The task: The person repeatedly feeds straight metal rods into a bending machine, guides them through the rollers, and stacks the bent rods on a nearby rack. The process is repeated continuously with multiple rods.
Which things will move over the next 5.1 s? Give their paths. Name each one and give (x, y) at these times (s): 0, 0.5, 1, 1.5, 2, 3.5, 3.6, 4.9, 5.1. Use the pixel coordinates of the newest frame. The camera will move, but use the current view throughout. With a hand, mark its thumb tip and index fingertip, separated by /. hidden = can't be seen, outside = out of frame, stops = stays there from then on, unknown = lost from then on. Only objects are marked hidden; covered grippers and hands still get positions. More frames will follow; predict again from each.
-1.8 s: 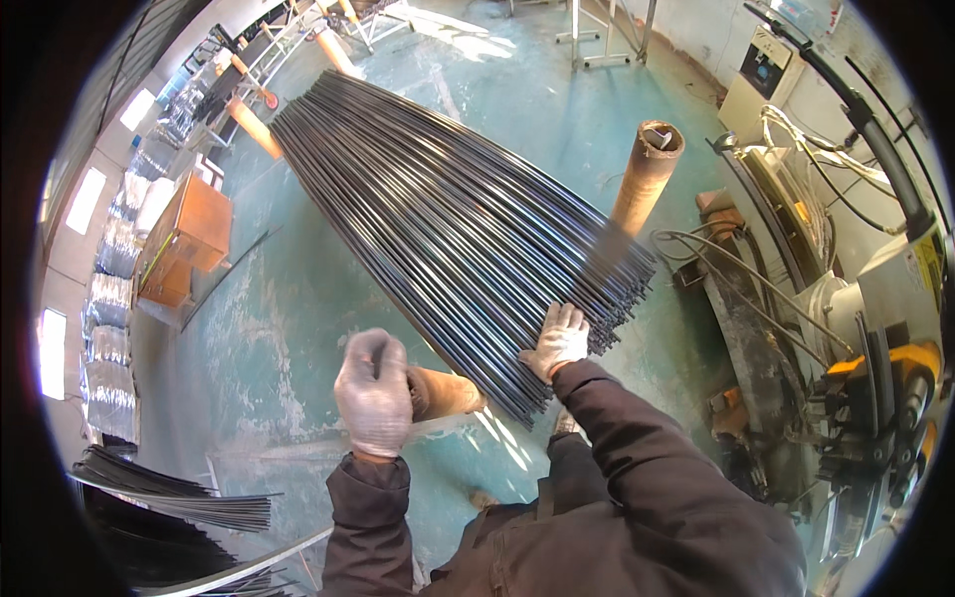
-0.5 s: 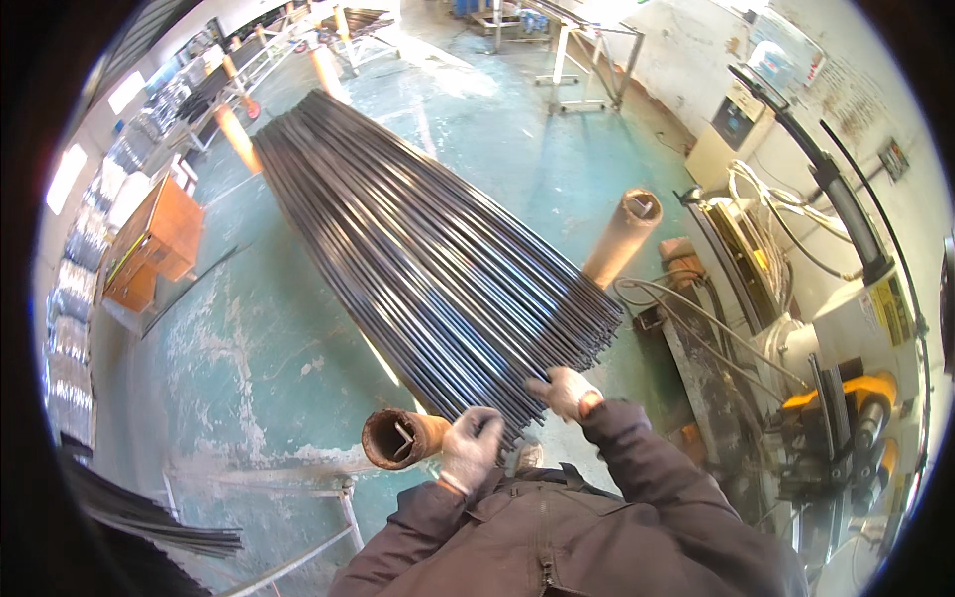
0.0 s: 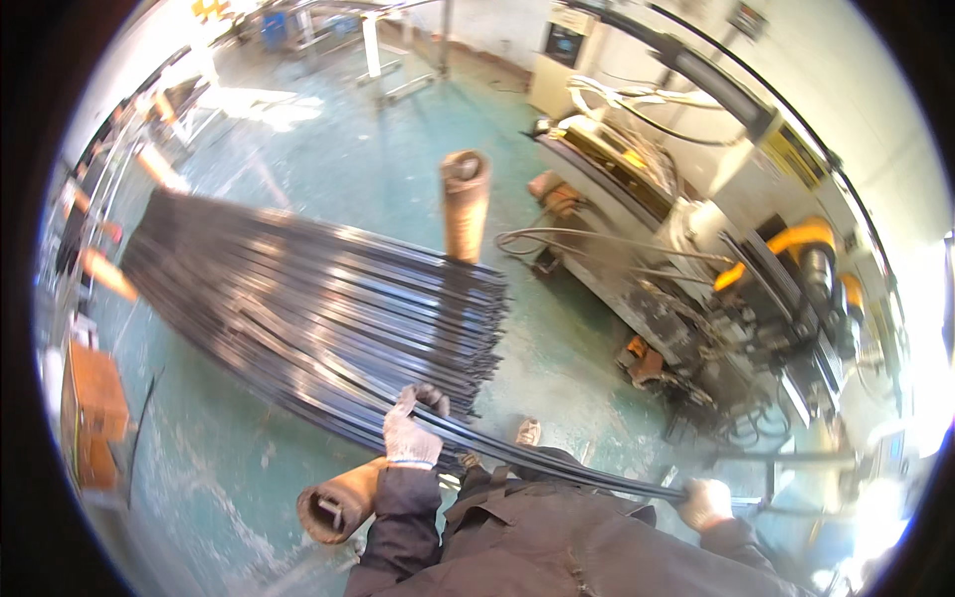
bundle of dark metal rods: (410, 415) (608, 351) (768, 310) (785, 303) (777, 308) (787, 287) (787, 285) (760, 274) (785, 329)
left hand: (401, 387)/(413, 389) (527, 230)/(535, 230) (741, 176)/(731, 172) (656, 130)/(657, 141) (682, 175)/(686, 187) (695, 176)/(699, 182) (689, 170)/(693, 175) (528, 64)/(536, 71) (525, 63)/(525, 71)
right hand: (675, 501)/(689, 498) (753, 448)/(758, 445) (789, 397)/(788, 394) (818, 360)/(814, 359) (807, 345)/(801, 339) (735, 401)/(728, 403) (726, 406)/(720, 409) (676, 394)/(670, 405) (676, 396)/(666, 407)

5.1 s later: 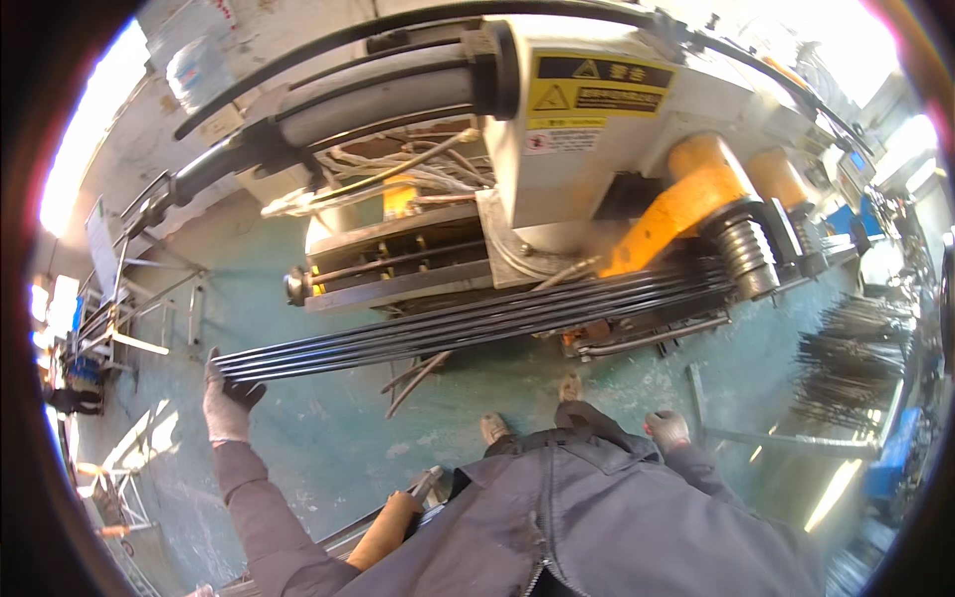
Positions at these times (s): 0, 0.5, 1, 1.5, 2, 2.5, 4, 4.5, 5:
bundle of dark metal rods: (716, 282) (657, 350) (657, 350) (657, 350) (641, 267) (659, 259) (642, 256) stops
left hand: (208, 365)/(218, 350) (295, 396)/(314, 377) (460, 367)/(466, 368) (503, 368)/(494, 362) (371, 351)/(407, 329) (447, 68)/(439, 78) (847, 97)/(829, 66) (842, 86)/(828, 61) (848, 69)/(823, 37)
right hand: (650, 417)/(649, 427) (660, 368)/(659, 374) (676, 349)/(678, 353) (710, 374)/(707, 388) (762, 290)/(756, 287) (760, 277)/(743, 269) (755, 240)/(747, 229) (745, 238)/(736, 230) (739, 243)/(737, 232)

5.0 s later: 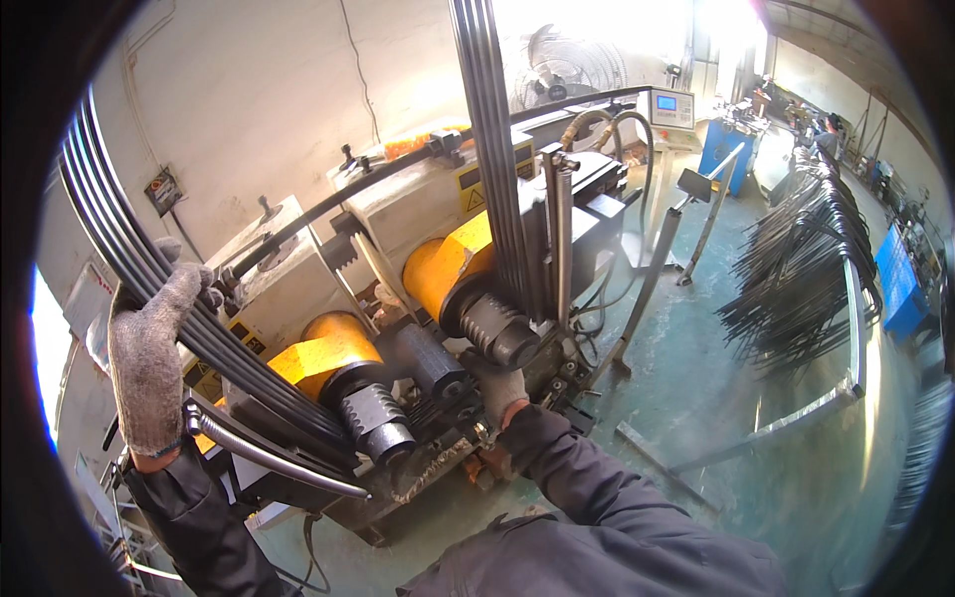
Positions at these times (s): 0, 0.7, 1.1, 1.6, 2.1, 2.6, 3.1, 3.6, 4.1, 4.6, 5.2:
bundle of dark metal rods: (437, 403) (432, 400) (436, 401) (445, 403) outside outside hidden hidden hidden hidden hidden
left hand: (180, 272)/(178, 254) (189, 306)/(178, 273) (194, 304)/(183, 278) (201, 344)/(205, 299) unknown
right hand: (466, 363)/(463, 351) (477, 377)/(464, 356) (470, 375)/(467, 360) (487, 394)/(472, 369) (546, 462)/(537, 470) outside unknown

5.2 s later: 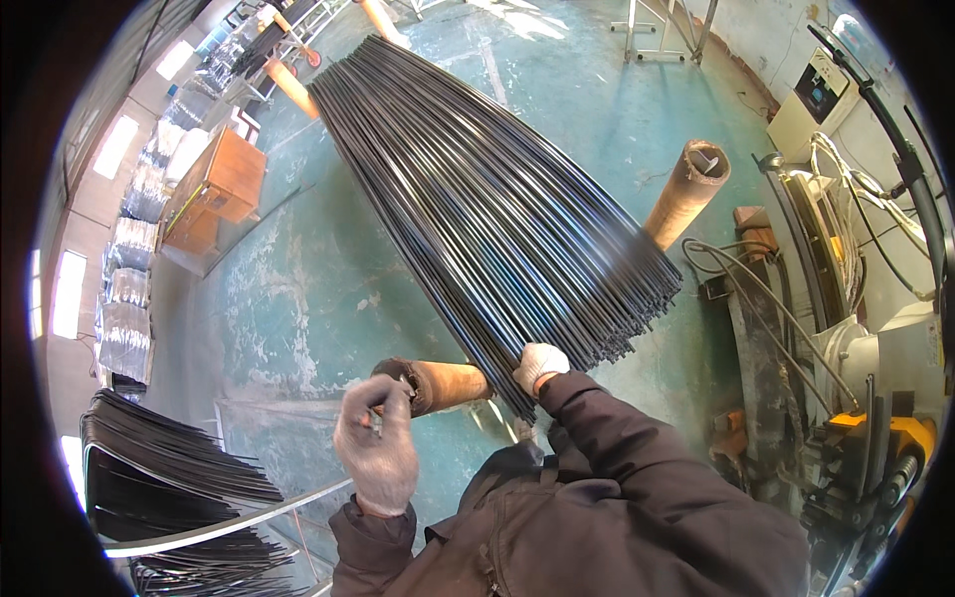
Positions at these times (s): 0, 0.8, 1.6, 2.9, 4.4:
bundle of dark metal rods: hidden (500, 300) (694, 455) (871, 480) (856, 496)
left hand: (403, 397)/(395, 390) (515, 376)/(516, 376) (695, 335)/(697, 327) (878, 296)/(878, 301) (873, 303)/(871, 313)
right hand: (520, 371)/(527, 366) (614, 441)/(627, 444) (733, 593)/(734, 592) (857, 539)/(860, 531) (854, 522)/(847, 512)

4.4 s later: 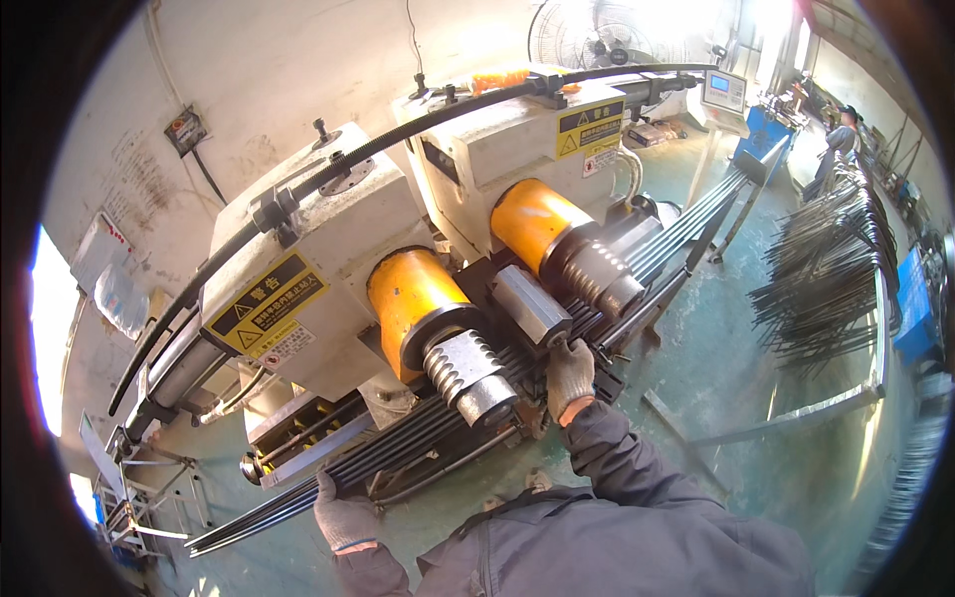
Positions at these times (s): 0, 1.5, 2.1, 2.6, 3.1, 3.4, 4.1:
bundle of dark metal rods: (522, 363) (463, 405) (525, 367) (535, 376) (535, 376) (535, 376) (526, 346)
left hand: (307, 477)/(319, 464) (204, 544)/(207, 533) (200, 545)/(203, 534) (240, 572)/(248, 557) (401, 526)/(403, 521) (368, 522)/(364, 511) (237, 503)/(237, 484)
right hand: (556, 328)/(547, 348) (584, 475)/(586, 483) (552, 495)/(563, 501) (563, 467)/(574, 467) (586, 423)/(594, 423) (573, 446)/(580, 444) (580, 325)/(560, 327)

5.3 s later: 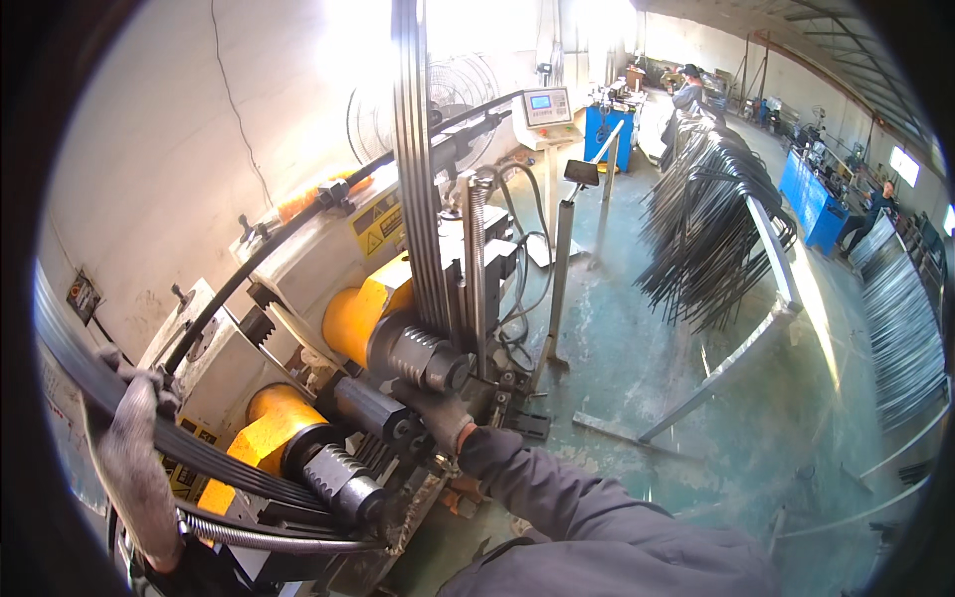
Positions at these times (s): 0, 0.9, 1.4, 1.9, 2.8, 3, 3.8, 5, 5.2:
bundle of dark metal rods: (385, 448) (383, 445) (379, 442) (380, 448) (383, 441) (387, 443) (511, 546) hidden hidden
left hand: (135, 388)/(121, 360) (145, 369)/(130, 342) (142, 363)/(131, 346) (165, 397)/(157, 368) (171, 430)/(161, 388) (166, 438)/(148, 398) unknown
right hand: (398, 389)/(395, 384) (396, 396)/(391, 387) (395, 393)/(392, 386) (400, 400)/(395, 393) (405, 408)/(397, 405) (405, 406)/(396, 406) (479, 452)/(472, 461) unknown

